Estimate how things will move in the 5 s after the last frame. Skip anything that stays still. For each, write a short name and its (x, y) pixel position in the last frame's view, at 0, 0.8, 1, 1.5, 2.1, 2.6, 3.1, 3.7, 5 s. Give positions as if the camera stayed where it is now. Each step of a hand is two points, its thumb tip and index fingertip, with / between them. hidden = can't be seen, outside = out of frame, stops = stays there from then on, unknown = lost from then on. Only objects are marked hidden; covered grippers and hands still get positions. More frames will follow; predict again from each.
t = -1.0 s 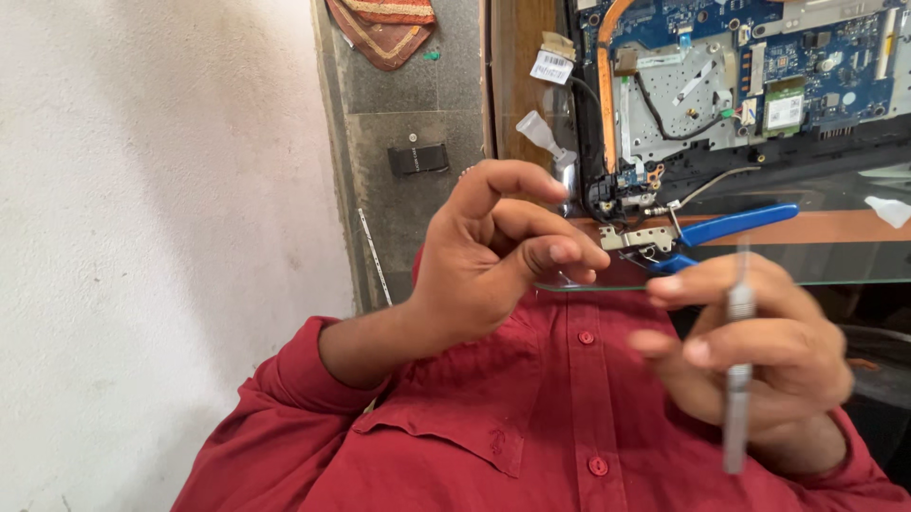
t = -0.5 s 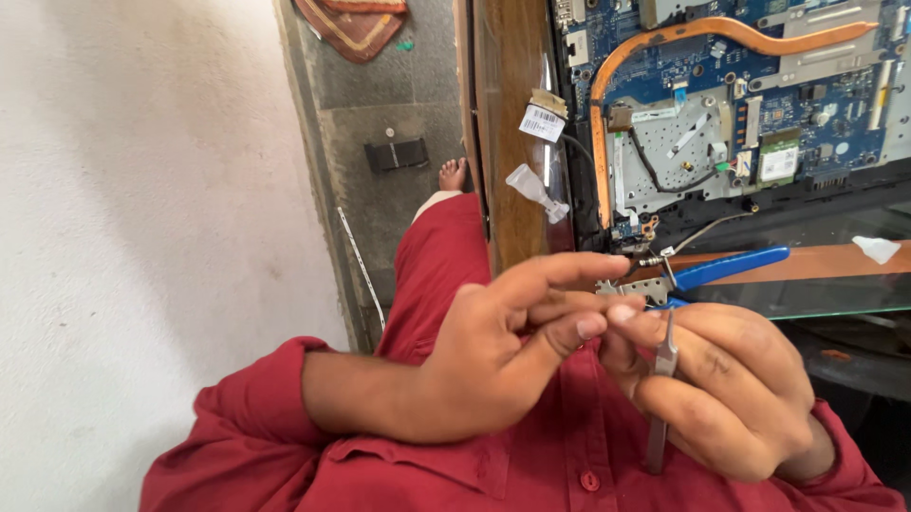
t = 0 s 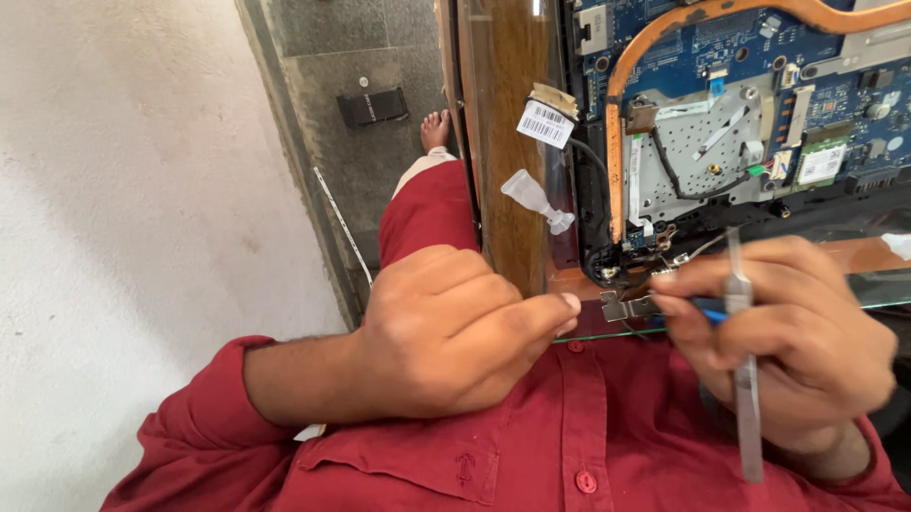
metal tweezers: (743, 356) (709, 346) (683, 356) (720, 354) (772, 342) (770, 374) (727, 382) (718, 385) outside
left hand: (553, 321)/(559, 305) (564, 298)/(581, 273) (562, 299)/(583, 272) (589, 293)/(602, 262) (577, 275)/(592, 252) (572, 278)/(592, 257) (571, 272)/(602, 255) (572, 270)/(597, 249) (494, 230)/(501, 225)
right hand: (653, 295)/(722, 340) (627, 286)/(699, 328) (634, 296)/(672, 327) (662, 315)/(699, 329) (687, 284)/(752, 335) (669, 306)/(687, 272) (636, 310)/(650, 285) (641, 303)/(648, 289) outside

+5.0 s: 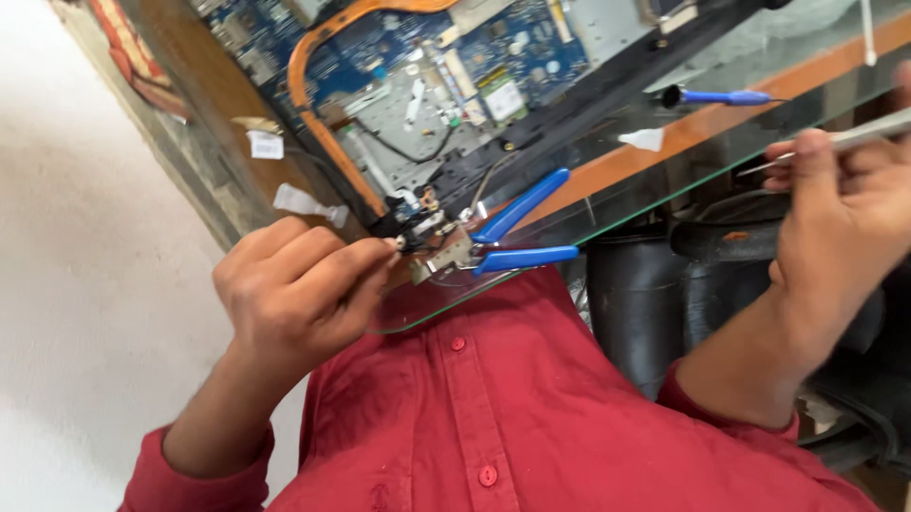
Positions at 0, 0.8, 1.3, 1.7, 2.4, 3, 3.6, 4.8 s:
metal tweezers: (847, 139) hidden hidden hidden hidden hidden hidden (820, 24)
translucent plastic glue tube: (309, 205) (309, 205) (309, 205) (309, 205) (391, 262) (526, 289) (545, 337) (660, 266)
small white plastic nozzle piece: (643, 139) (657, 129) (713, 132) (665, 107) (652, 121) stops
left hand: (385, 257)/(383, 249) (410, 232)/(388, 226) (434, 230)/(409, 232) (377, 210)/(352, 203) (399, 261)/(397, 229) (564, 346)/(482, 354) (527, 343)/(552, 305) (629, 235)/(615, 239)
right hand: (821, 142)/(848, 116) (680, 131)/(702, 112) (736, 123)/(728, 113) (680, 135)/(692, 118) (595, 233)/(604, 204) (530, 264)/(532, 261) (535, 298)/(523, 284) (599, 228)/(606, 228)

